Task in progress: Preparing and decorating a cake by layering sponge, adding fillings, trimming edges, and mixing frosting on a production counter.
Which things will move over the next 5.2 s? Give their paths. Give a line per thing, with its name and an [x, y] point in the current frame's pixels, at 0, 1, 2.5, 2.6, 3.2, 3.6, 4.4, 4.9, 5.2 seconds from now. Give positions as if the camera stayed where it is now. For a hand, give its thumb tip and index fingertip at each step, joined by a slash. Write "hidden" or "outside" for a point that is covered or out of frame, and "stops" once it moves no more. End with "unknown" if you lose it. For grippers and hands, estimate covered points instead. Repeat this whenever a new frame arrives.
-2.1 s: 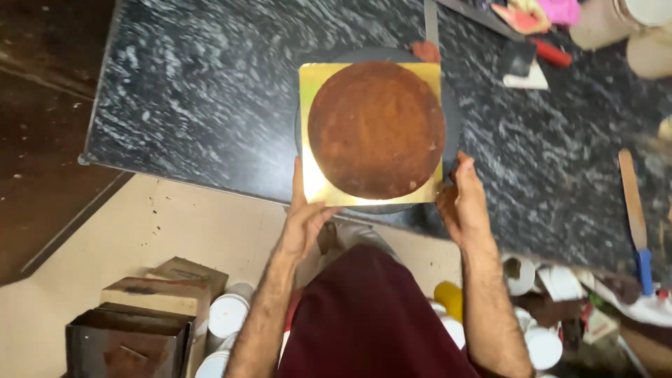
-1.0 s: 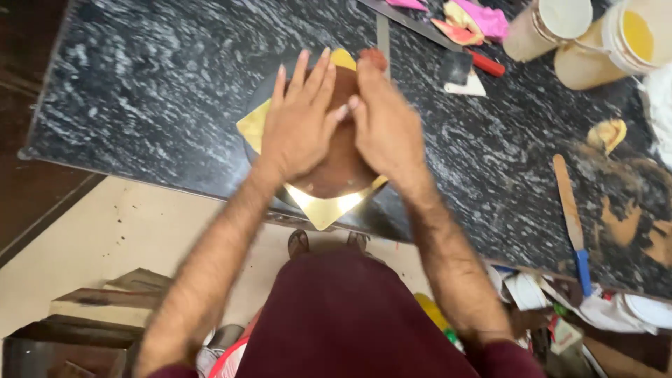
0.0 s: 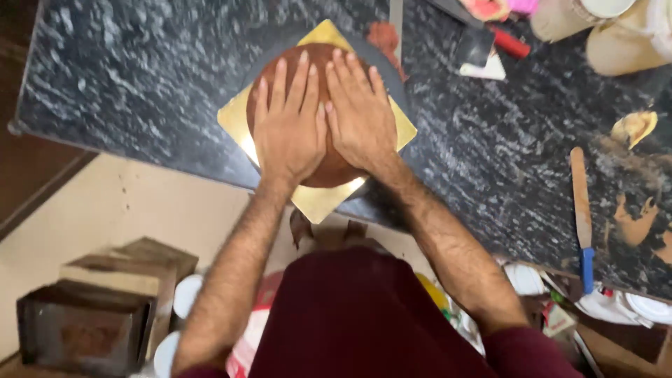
round brown sponge cake on gold board: [317, 119] [289, 109] hidden hidden [301, 107] stops
grey cake turntable: [323, 118] [303, 117] stops
blue-handled palette knife: [583, 218] [583, 218] [651, 298] [637, 274] [564, 244] [541, 256] [539, 210] [540, 240] [520, 256]
left hand: [322, 108]/[309, 69] [347, 194]/[324, 109] [423, 261]/[411, 217] [429, 259]/[417, 214] [445, 250]/[439, 209] [438, 253]/[441, 213] [442, 254]/[449, 215] stops
right hand: [326, 113]/[327, 72] [458, 133]/[459, 108] [645, 316]/[662, 307] [632, 296]/[646, 293] [545, 280]/[555, 269] [541, 291]/[543, 273] [527, 242]/[542, 228] [512, 283]/[526, 259] [515, 287]/[501, 283]

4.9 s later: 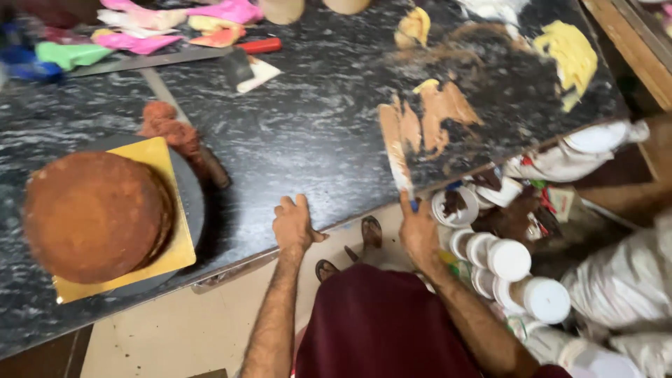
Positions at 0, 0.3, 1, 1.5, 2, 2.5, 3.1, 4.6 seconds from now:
blue-handled palette knife: [399, 168] [390, 194] [501, 56] [492, 91] [486, 139] [414, 172] [548, 66] [443, 159]
left hand: [324, 238]/[302, 204] [322, 239]/[297, 206] [326, 237]/[302, 206] [337, 245]/[312, 215] [338, 233]/[314, 201] [329, 233]/[308, 200] [335, 230]/[307, 198] [335, 231]/[313, 199]
right hand: [411, 219]/[404, 191] [408, 222]/[401, 226] [507, 85]/[512, 66] [530, 108]/[519, 89] [502, 176]/[497, 149] [430, 196]/[426, 205] [562, 104]/[553, 90] [461, 201]/[447, 176]

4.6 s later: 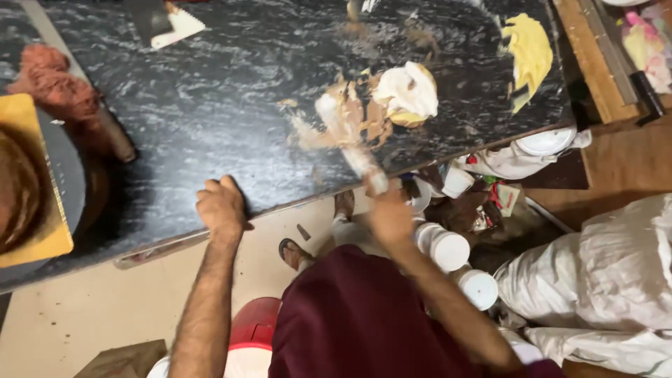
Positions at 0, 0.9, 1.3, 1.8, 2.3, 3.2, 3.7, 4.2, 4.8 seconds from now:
blue-handled palette knife: [362, 161] outside [443, 32] [430, 110] [315, 166] outside [450, 53] [429, 105] [431, 109]
left hand: [247, 226]/[221, 189] [228, 232]/[200, 199] [237, 242]/[207, 212] [251, 220]/[224, 184] [252, 213]/[222, 178] [248, 229]/[221, 200] [260, 224]/[230, 195] [263, 204]/[236, 174] [258, 200]/[233, 167]
right hand: [381, 203]/[369, 176] outside [457, 46]/[454, 26] [441, 149]/[438, 123] [337, 199]/[325, 174] outside [468, 70]/[466, 48] [435, 147]/[436, 121] [426, 140]/[418, 122]

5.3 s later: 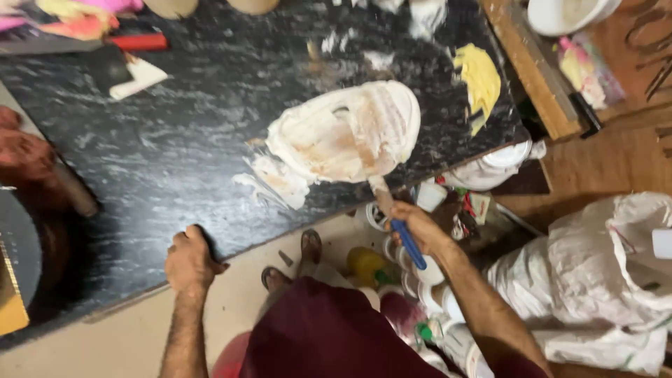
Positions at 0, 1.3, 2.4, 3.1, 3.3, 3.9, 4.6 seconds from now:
blue-handled palette knife: [384, 194] [381, 171] [418, 134] [409, 143] [406, 146] [398, 154] [398, 154]
cocoa powder packet: hidden hidden hidden hidden [364, 187] [390, 210] [430, 254]
left hand: [225, 270]/[192, 239] [227, 269]/[198, 242] [206, 268]/[175, 238] unknown
right hand: [394, 210]/[386, 210] [405, 193]/[393, 168] [428, 154]/[422, 129] [346, 210]/[366, 193] [384, 181]/[399, 176] [411, 208]/[409, 198] [468, 264]/[458, 257]

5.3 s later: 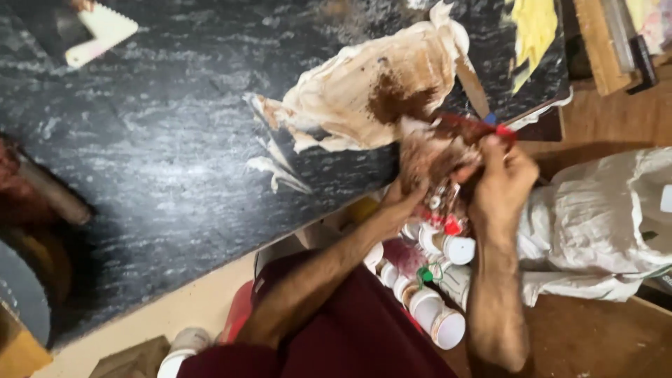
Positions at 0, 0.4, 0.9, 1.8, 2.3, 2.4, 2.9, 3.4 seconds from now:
cocoa powder packet: [446, 168] [450, 170] [452, 177] [124, 82] [267, 254] [313, 238] [428, 160] [393, 147]
left hand: [429, 187]/[424, 172] [434, 183]/[429, 160] [416, 197]/[399, 145] [173, 281]/[156, 264] [174, 305]/[193, 294] [179, 300]/[192, 295] [193, 301]/[177, 311] [130, 264]/[181, 223]
right hand: [497, 145]/[483, 154] [500, 149]/[487, 152] [496, 207]/[493, 193] [167, 105]/[160, 103] [322, 240]/[313, 239] [362, 245]/[356, 248] [454, 181]/[436, 168] [415, 116]/[405, 112]

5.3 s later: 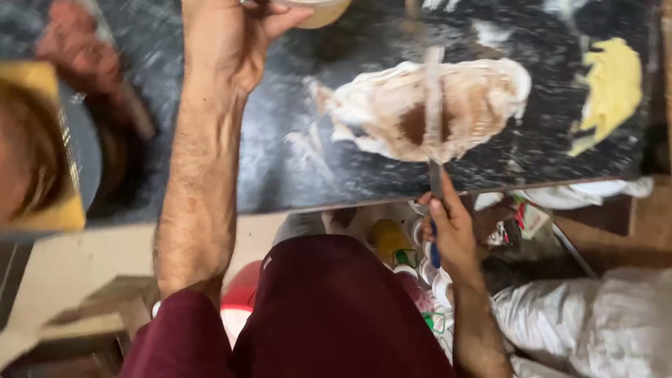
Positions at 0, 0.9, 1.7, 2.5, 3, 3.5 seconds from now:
blue-handled palette knife: [435, 158] [341, 196] [325, 175] [323, 172] [318, 191] [307, 188]
plastic tub of yellow liquid: [310, 11] [153, 136] [177, 142] [162, 132] [196, 123] [187, 124]
left hand: outside [127, 188]/[112, 170] [162, 193]/[144, 174] [152, 190]/[131, 167] [177, 180]/[158, 163] [176, 182]/[156, 167]
right hand: [429, 207]/[439, 175] [349, 224]/[352, 202] [338, 218]/[338, 202] [343, 225]/[332, 197] [326, 225]/[324, 229] [332, 218]/[335, 192]

